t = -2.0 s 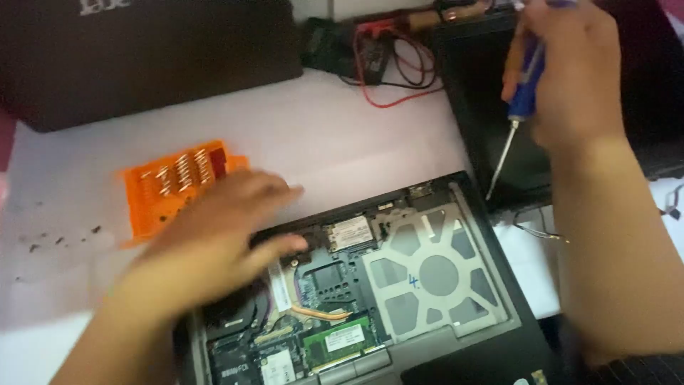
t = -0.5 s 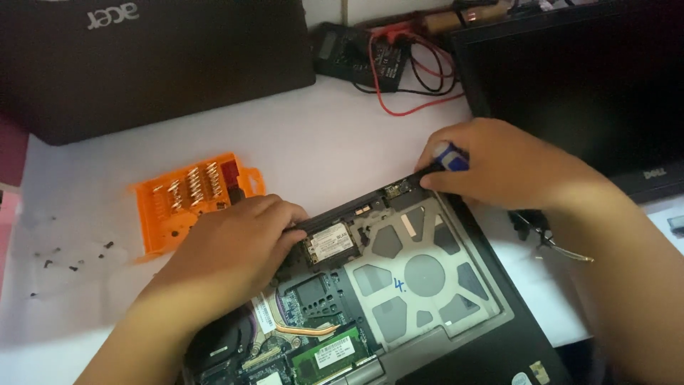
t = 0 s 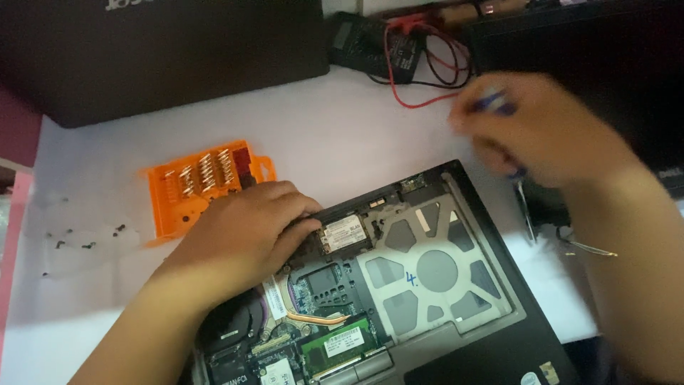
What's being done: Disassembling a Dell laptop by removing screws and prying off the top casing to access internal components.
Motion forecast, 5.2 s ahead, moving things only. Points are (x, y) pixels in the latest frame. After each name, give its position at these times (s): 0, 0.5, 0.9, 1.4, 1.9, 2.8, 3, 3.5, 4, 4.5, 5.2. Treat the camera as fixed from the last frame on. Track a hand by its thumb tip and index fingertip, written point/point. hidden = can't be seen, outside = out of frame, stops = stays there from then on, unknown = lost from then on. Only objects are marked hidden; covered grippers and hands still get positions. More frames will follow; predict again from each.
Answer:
blue and grey screwdriver: (507, 144) (520, 120) (503, 121) (425, 136) (381, 149) (405, 149) stops
laptop top casing with touchpad: (369, 321) (371, 314) (374, 308) (367, 309) (353, 311) (363, 315) (362, 315) (362, 312) (368, 311) (369, 314) (373, 318)
laptop base with motherboard: (337, 324) (338, 322) (337, 324) (337, 329) (324, 331) (330, 335) (330, 336) (331, 331) (335, 325) (338, 326) (341, 331)
left hand: (311, 221)/(313, 218) (313, 225)/(322, 211) (293, 230)/(324, 212) (256, 227)/(298, 231) (255, 223)/(276, 230) (290, 233)/(284, 235) (289, 232)/(282, 234) (294, 228)/(282, 233) (302, 228)/(291, 228) (308, 225)/(296, 231) (310, 231)/(299, 236)
right hand: (462, 118)/(454, 114) (576, 113)/(553, 61) (540, 138)/(536, 79) (439, 187)/(441, 150) (436, 156)/(412, 159) (383, 214)/(369, 193) (375, 207)/(366, 199) (409, 201)/(388, 180) (416, 179)/(411, 182) (456, 161)/(439, 161) (449, 185)/(449, 188)

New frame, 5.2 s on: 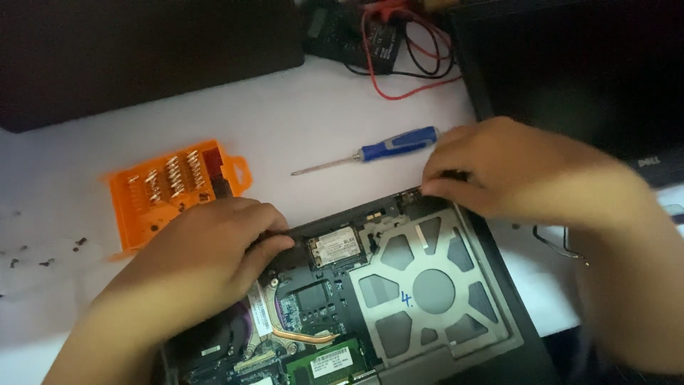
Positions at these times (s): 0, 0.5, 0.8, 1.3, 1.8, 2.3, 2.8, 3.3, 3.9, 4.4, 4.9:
laptop top casing with touchpad: (353, 332) (357, 331) (360, 324) (351, 358) (359, 377) (363, 380) (361, 373) outside outside (354, 376) (361, 327)
left hand: (284, 243)/(273, 247) (284, 243)/(274, 246) (284, 235)/(272, 241) (231, 274)/(229, 231) outside outside outside outside outside outside outside
right hand: (432, 189)/(432, 190) (418, 181)/(447, 191) (413, 163)/(435, 185) (492, 189)/(501, 154) (523, 303)/(512, 266) (537, 317)/(531, 260) (564, 325)/(537, 260) (549, 324)/(508, 280) (559, 333)/(518, 248) (539, 290)/(500, 235) (536, 296)/(498, 244)

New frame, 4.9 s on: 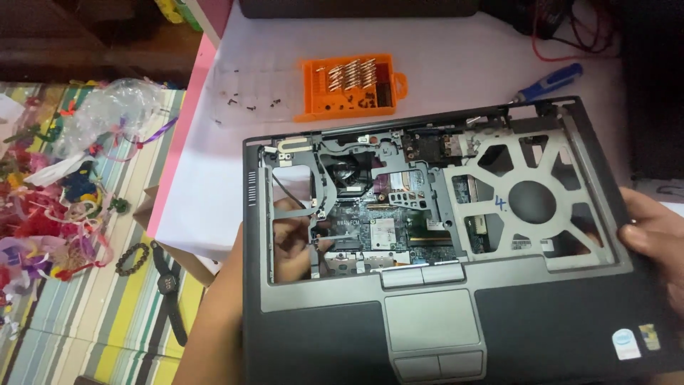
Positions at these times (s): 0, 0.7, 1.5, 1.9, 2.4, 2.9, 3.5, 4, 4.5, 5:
blue and grey screwdriver: (542, 87) (542, 87) (542, 87) (542, 87) (542, 87) (542, 87) outside (593, 143) (609, 143) (609, 198)
laptop top casing with touchpad: (427, 257) (420, 259) (621, 154) outside (679, 88) stops
laptop base with motherboard: (406, 230) (405, 230) (447, 186) (447, 186) (447, 186) (438, 193) (435, 203) (438, 210) (429, 209) (426, 214)
left hand: (324, 262)/(311, 228) (306, 230)/(309, 234) (494, 143)/(490, 90) (667, 21)/(643, 17) (521, 43)/(540, 6) (330, 125)/(336, 112) (322, 124)/(313, 97) (321, 140)/(307, 116) (322, 158)/(311, 121) (346, 222)/(350, 173)
right hand: (620, 238)/(589, 197) (609, 242)/(579, 203) outside outside outside (566, 58)/(526, 26) (666, 127)/(673, 100) (581, 158)/(592, 158) (593, 162)/(583, 148) (592, 210)/(598, 182)

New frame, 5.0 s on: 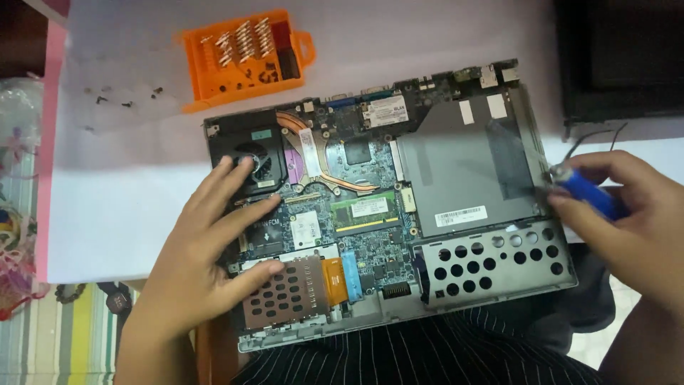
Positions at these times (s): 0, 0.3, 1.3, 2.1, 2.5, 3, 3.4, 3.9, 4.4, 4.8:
blue and grey screwdriver: (577, 186) (586, 206) (564, 195) (596, 192) (595, 213) (480, 259) (453, 257) (466, 259) (378, 224) (378, 222)
laptop base with motherboard: (383, 212) (378, 205) (383, 197) (385, 200) stops
left hand: (284, 266)/(279, 202) (289, 319)/(284, 229) (213, 307)/(274, 227) (196, 294)/(261, 238) (262, 292)/(274, 249) (287, 325)/(277, 260) (286, 322)/(272, 263) (142, 318)/(202, 225) (282, 319)/(272, 263) (280, 319)/(271, 262)
right hand: (558, 201)/(567, 166) (549, 215)/(563, 163) (549, 214)/(561, 181) (569, 202)/(599, 180) (573, 233)/(596, 209) (492, 284)/(496, 247) (467, 281)/(469, 245) (483, 295)/(486, 243) (336, 261)/(377, 228) (335, 248)/(376, 223)

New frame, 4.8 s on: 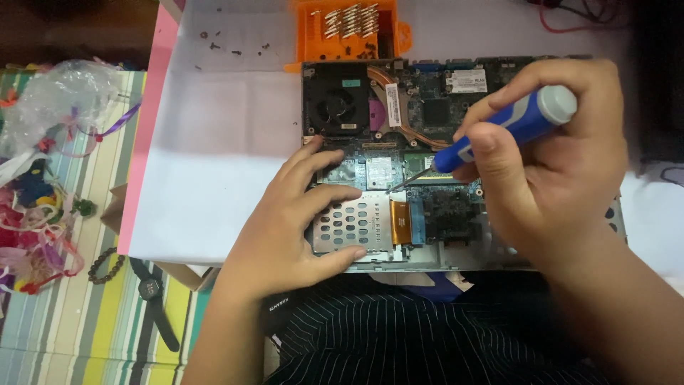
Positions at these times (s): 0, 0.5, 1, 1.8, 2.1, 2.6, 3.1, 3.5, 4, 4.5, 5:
blue and grey screwdriver: (486, 137) (436, 176) (428, 159) (410, 187) (409, 186) (439, 193) (420, 166) (418, 162) (398, 162) (427, 166) (429, 137)
left hand: (361, 256)/(359, 198) (365, 241)/(360, 194) (394, 206)/(406, 197) (408, 213)/(415, 206) (419, 215)/(394, 219) (412, 216)/(400, 213) (394, 211)/(394, 206) (394, 212)/(397, 191) (401, 215)/(369, 203) (382, 207)/(379, 206) (394, 205)/(392, 204)
right hand: (472, 122)/(518, 90) (424, 211)/(417, 153) (412, 227)/(465, 114) (406, 218)/(414, 188) (411, 220)/(420, 182) (457, 224)/(434, 204) (393, 233)/(410, 155) (397, 209)/(459, 105) (413, 186)/(424, 125) (394, 210)/(387, 130) (397, 179)/(412, 86)

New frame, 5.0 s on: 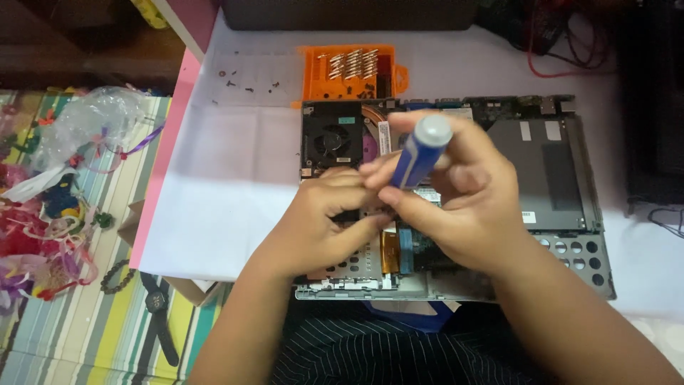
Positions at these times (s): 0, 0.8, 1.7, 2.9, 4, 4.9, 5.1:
blue and grey screwdriver: (415, 163) (410, 154) (508, 100) (393, 173) (341, 174) (348, 174) (322, 174)
left hand: (384, 223)/(382, 221) (370, 219)/(381, 195) (274, 108)/(282, 96) (299, 190)/(312, 170) (329, 222)/(330, 215) (330, 217)/(323, 214) (329, 219)/(327, 197)
right hand: (384, 198)/(396, 119) (403, 195)/(394, 139) (497, 129)/(512, 74) (379, 202)/(388, 155) (317, 231)/(294, 142) (309, 225)/(289, 171) (308, 222)/(292, 182)

